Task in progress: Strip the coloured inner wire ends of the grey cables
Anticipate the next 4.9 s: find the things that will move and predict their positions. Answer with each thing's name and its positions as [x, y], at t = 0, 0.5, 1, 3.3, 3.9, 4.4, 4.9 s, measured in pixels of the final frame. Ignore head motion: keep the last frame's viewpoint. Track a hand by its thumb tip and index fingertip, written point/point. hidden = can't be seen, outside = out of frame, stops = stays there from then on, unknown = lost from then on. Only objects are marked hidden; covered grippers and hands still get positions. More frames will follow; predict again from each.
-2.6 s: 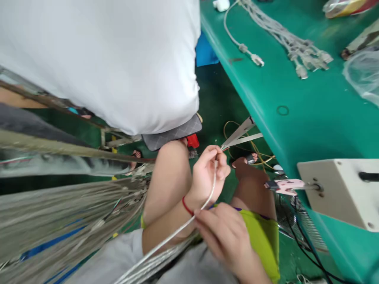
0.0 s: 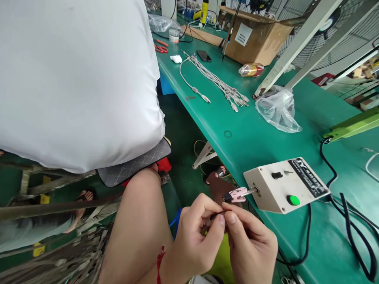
grey cable with coloured inner wires: [216, 215] [210, 208] [209, 203] [212, 197] [206, 197] [208, 213] [211, 204]
left hand: [222, 213]/[221, 223] [213, 205]/[215, 213] [212, 200]/[213, 208] [213, 196]/[216, 201] [204, 194]/[209, 200] [211, 209]/[216, 215] [215, 199]/[219, 206]
right hand: [223, 212]/[223, 208] [238, 203]/[224, 213] [246, 193]/[232, 186] unknown

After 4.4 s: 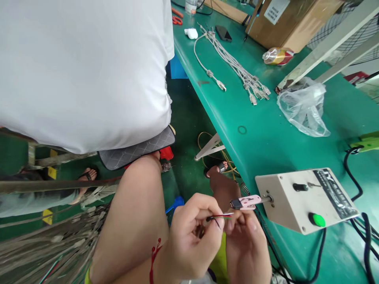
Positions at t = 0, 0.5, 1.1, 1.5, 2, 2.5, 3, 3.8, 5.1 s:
grey cable with coloured inner wires: [212, 218] [216, 209] [218, 206] [219, 207] [219, 208] [220, 234] [223, 236] [214, 218] [218, 211]
left hand: [216, 215]/[221, 222] [223, 205]/[225, 211] [221, 203]/[224, 210] [226, 205]/[226, 214] [224, 205]/[224, 213] [223, 230]/[228, 237] [227, 238]/[233, 235] [215, 216]/[222, 222] [218, 210]/[226, 214]
right hand: [249, 215]/[234, 218] [282, 209]/[243, 189] [262, 199]/[246, 192] [264, 202]/[245, 188] [248, 209]/[234, 204] [233, 230]/[229, 227] [236, 226]/[232, 229] [260, 205]/[240, 187] [269, 207]/[237, 185]

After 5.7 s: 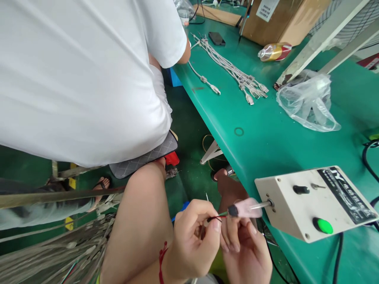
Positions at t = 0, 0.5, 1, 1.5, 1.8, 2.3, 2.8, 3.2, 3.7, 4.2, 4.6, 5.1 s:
grey cable with coloured inner wires: [212, 219] [217, 246] [220, 248] [211, 223] [210, 217] [213, 216] [215, 217] [213, 217] [218, 243] [214, 235] [211, 218] [215, 219]
left hand: [213, 218]/[217, 221] [218, 244]/[223, 244] [225, 240]/[228, 253] [212, 218]/[219, 224] [212, 216]/[216, 218] [212, 216]/[221, 218] [216, 218]/[220, 218] [214, 217]/[216, 216] [219, 240]/[222, 244] [215, 230]/[221, 239] [212, 216]/[218, 215] [216, 217]/[223, 218]
right hand: [249, 220]/[240, 241] [230, 235]/[225, 234] [229, 230]/[226, 245] [259, 210]/[238, 190] [263, 211]/[241, 192] [262, 205]/[243, 194] [257, 216]/[235, 192] [249, 214]/[239, 220] unknown

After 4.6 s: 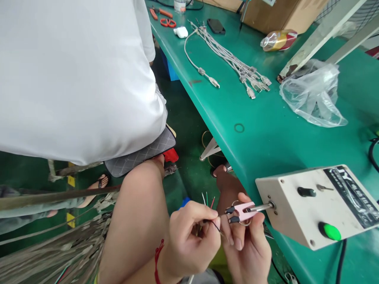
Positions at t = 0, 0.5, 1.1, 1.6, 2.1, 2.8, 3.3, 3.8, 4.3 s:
grey cable with coloured inner wires: [208, 222] [213, 222] [208, 227] [214, 255] [214, 253] [213, 248] [212, 245] outside outside
left hand: [209, 219]/[215, 219] [214, 219]/[221, 223] [214, 225]/[216, 227] [216, 258]/[217, 253] [213, 257]/[210, 260] [215, 252]/[211, 264] [215, 245]/[211, 257] [177, 176]/[188, 175] [170, 170]/[176, 170]
right hand: [260, 208]/[240, 196] [264, 213]/[232, 195] [239, 214]/[223, 224] [219, 253]/[214, 230] [217, 241]/[213, 238] [216, 238]/[212, 234] [217, 231]/[212, 232] [168, 279]/[141, 278] outside

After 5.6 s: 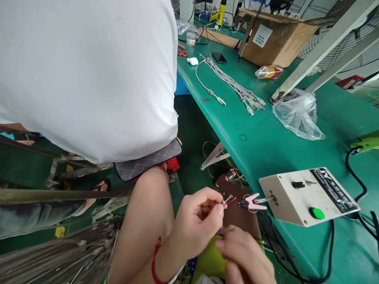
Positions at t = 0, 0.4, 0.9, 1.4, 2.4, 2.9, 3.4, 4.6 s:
grey cable with coloured inner wires: [224, 203] [239, 227] [245, 230] [240, 226] [237, 222] [228, 214] [225, 207] [226, 209]
left hand: [228, 207]/[222, 213] [241, 228]/[236, 238] [245, 227]/[232, 241] [236, 229]/[240, 234] [232, 223]/[234, 231] [230, 216]/[231, 219] [227, 207]/[228, 213] [225, 209]/[227, 213]
right hand: [225, 256]/[213, 247] [238, 230]/[240, 223] [255, 230]/[254, 228] [262, 229]/[249, 217] [236, 219]/[235, 216] [248, 215]/[233, 220] [268, 198]/[253, 192] [256, 221]/[248, 234]

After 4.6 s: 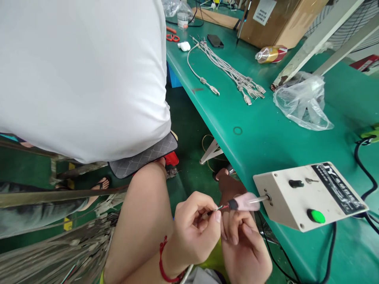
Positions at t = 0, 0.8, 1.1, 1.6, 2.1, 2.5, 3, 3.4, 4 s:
grey cable with coloured inner wires: [214, 211] [223, 232] [225, 236] [225, 234] [223, 229] [225, 231] [225, 231] [226, 228] [220, 224]
left hand: [214, 210]/[214, 216] [223, 233]/[224, 233] [223, 234]/[225, 239] [221, 231]/[226, 238] [220, 229]/[220, 233] [222, 230]/[222, 233] [224, 232]/[223, 235] [225, 229]/[225, 233] [222, 227]/[223, 230]
right hand: [247, 223]/[238, 237] [230, 227]/[226, 227] [231, 220]/[225, 234] [229, 219]/[223, 229] unknown

